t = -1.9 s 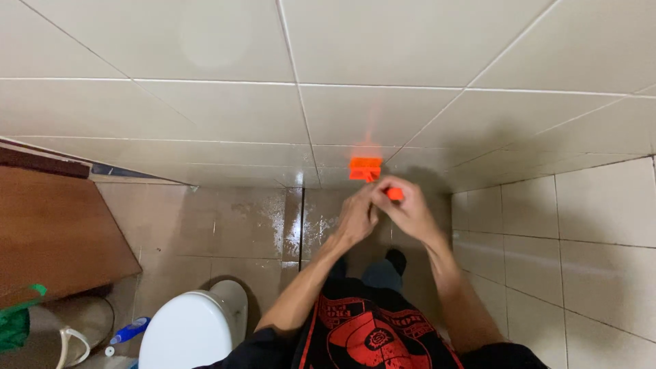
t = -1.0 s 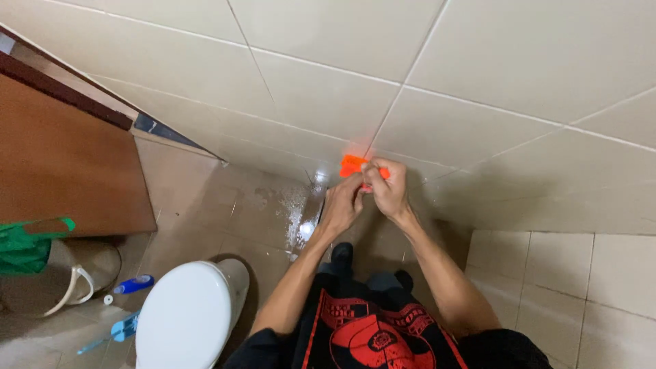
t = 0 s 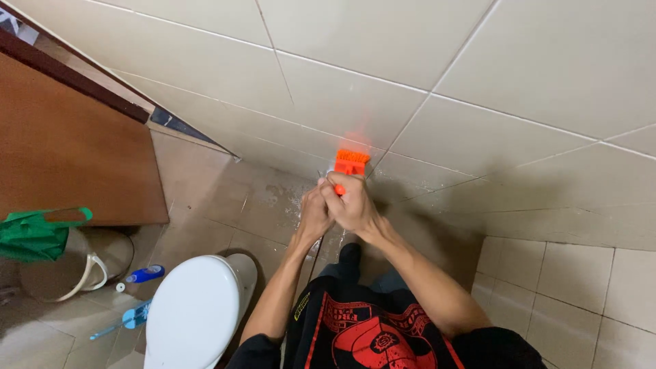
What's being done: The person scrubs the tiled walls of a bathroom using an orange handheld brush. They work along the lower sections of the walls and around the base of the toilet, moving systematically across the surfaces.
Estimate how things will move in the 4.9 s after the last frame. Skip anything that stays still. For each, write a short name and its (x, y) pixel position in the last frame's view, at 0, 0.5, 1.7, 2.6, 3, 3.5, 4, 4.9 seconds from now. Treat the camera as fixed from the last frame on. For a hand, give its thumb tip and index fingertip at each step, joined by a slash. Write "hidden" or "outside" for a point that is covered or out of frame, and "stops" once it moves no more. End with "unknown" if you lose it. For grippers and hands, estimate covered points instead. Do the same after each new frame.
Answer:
orange long-handled scrub brush: (347, 170) (350, 171) (392, 192) (448, 210) (432, 207) (388, 195) (376, 191) (365, 183)
left hand: (337, 198)/(337, 191) (343, 198)/(343, 194) (390, 224)/(395, 210) (442, 244)/(448, 236) (428, 244)/(439, 230) (385, 217)/(390, 208) (372, 216)/(376, 211) (360, 211)/(361, 204)
right hand: (323, 182)/(339, 197) (335, 189)/(345, 206) (387, 222)/(389, 230) (445, 234)/(456, 245) (427, 241)/(442, 253) (382, 222)/(386, 224) (367, 211)/(367, 211) (353, 199)/(359, 203)

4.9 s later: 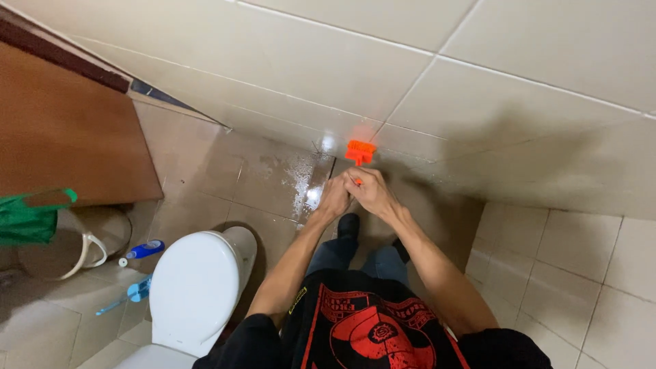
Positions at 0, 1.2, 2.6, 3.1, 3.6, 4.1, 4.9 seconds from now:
orange long-handled scrub brush: (359, 159) (396, 172) (433, 181) (395, 170) (384, 165) (356, 157) (332, 157)
left hand: (355, 187)/(355, 180) (394, 204)/(400, 188) (422, 215)/(433, 200) (391, 204)/(399, 187) (376, 195)/(387, 179) (354, 188)/(356, 171) (324, 199)/(321, 181)
right hand: (346, 178)/(352, 181) (392, 204)/(400, 207) (432, 214)/(444, 220) (400, 207)/(406, 192) (392, 193)/(383, 183) (361, 184)/(355, 177) (333, 178)/(332, 171)

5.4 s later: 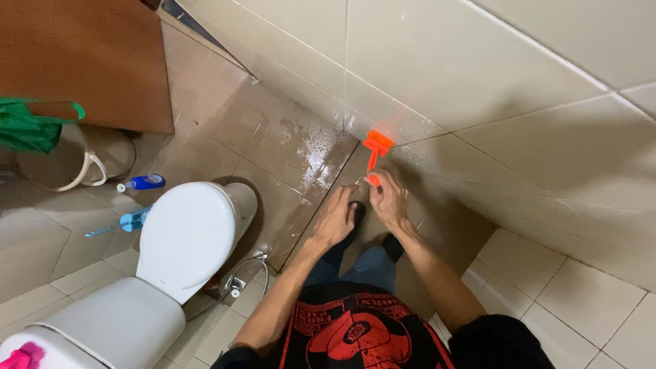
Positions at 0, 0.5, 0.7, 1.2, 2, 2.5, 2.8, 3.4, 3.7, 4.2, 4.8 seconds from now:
orange long-handled scrub brush: (373, 157) (375, 160) (384, 162) (425, 190) (472, 217) (451, 203) (451, 208) (423, 190) (424, 188) (420, 183) (470, 214)
left hand: (355, 206)/(356, 188) (355, 212)/(357, 194) (362, 216)/(364, 198) (401, 233)/(408, 214) (431, 248)/(441, 230) (424, 236)/(433, 220) (418, 237)/(429, 220) (402, 222)/(404, 204) (395, 215)/(400, 196) (388, 205)/(394, 189) (398, 239)/(407, 223)
right hand: (371, 181)/(371, 172) (384, 176)/(381, 168) (386, 176)/(388, 169) (422, 212)/(429, 205) (484, 250)/(483, 239) (459, 224)/(455, 217) (463, 233)/(460, 222) (440, 211)/(438, 202) (442, 216)/(444, 208) (430, 200)/(429, 190) (478, 239)/(480, 229)

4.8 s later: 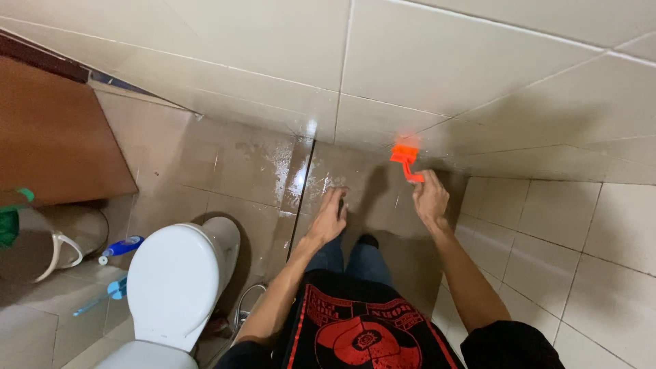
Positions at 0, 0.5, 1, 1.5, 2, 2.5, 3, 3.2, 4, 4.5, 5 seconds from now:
orange long-handled scrub brush: (406, 164) (340, 149) (358, 156) (364, 157) (325, 151) (372, 164) (344, 145) (374, 151) (453, 160) (462, 172) (400, 168)
left hand: (345, 206)/(347, 190) (320, 195)/(320, 181) (332, 193)/(328, 178) (335, 188)/(335, 174) (315, 183)/(311, 171) (334, 190)/(335, 176) (337, 191)/(341, 172) (356, 190)/(360, 172) (454, 178)/(454, 170) (485, 188)/(483, 171) (432, 204)/(437, 180)
right hand: (420, 184)/(418, 174) (350, 159)/(350, 155) (371, 169)/(375, 161) (363, 167)/(365, 160) (328, 159)/(329, 153) (383, 175)/(383, 167) (362, 167)/(359, 159) (404, 171)/(403, 159) (492, 182)/(497, 165) (537, 198)/(550, 183) (435, 207)/(436, 187)

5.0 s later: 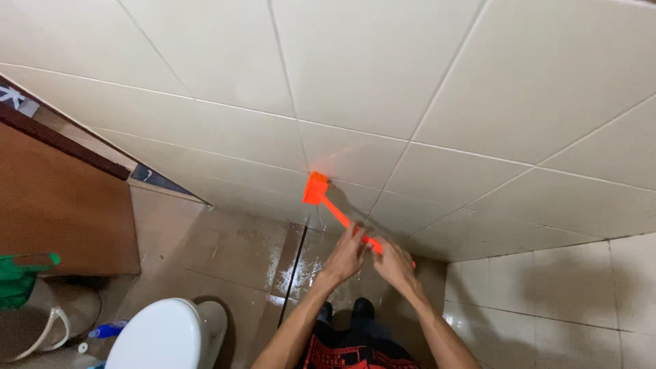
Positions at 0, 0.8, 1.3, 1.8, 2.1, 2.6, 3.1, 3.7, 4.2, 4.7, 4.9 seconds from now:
orange long-handled scrub brush: (346, 222) (389, 237) (409, 252) (282, 261) (209, 304) (151, 363) (157, 359) outside outside outside outside
left hand: (368, 246)/(369, 228) (394, 238)/(394, 238) (414, 256)/(411, 264) (303, 274)/(304, 251) (235, 294)/(231, 280) (165, 365)/(156, 352) (174, 355)/(157, 356) outside outside outside outside
right hand: (375, 254)/(376, 239) (416, 272)/(413, 256) (441, 286)/(433, 277) (324, 262)/(315, 250) (245, 286)/(242, 268) (147, 332)/(142, 316) (138, 335)/(131, 333) outside outside outside outside

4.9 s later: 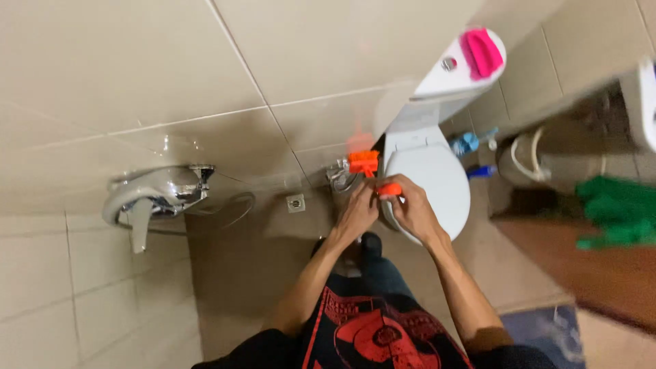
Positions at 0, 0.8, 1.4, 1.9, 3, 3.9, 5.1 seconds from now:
orange long-handled scrub brush: (371, 175) (371, 177) (373, 177) (373, 176) (296, 189) (292, 188) (301, 184)
left hand: (376, 197)/(380, 180) (372, 208)/(361, 194) (368, 213)/(358, 197) (358, 217)/(347, 201) (301, 217)/(295, 200) (290, 220)/(284, 202) (311, 209)/(305, 189)
right hand: (388, 196)/(382, 189) (387, 186)/(380, 181) (388, 184)/(384, 181) (389, 179)/(385, 176) (314, 211)/(306, 201) (306, 202)/(298, 197) (317, 205)/(311, 196)

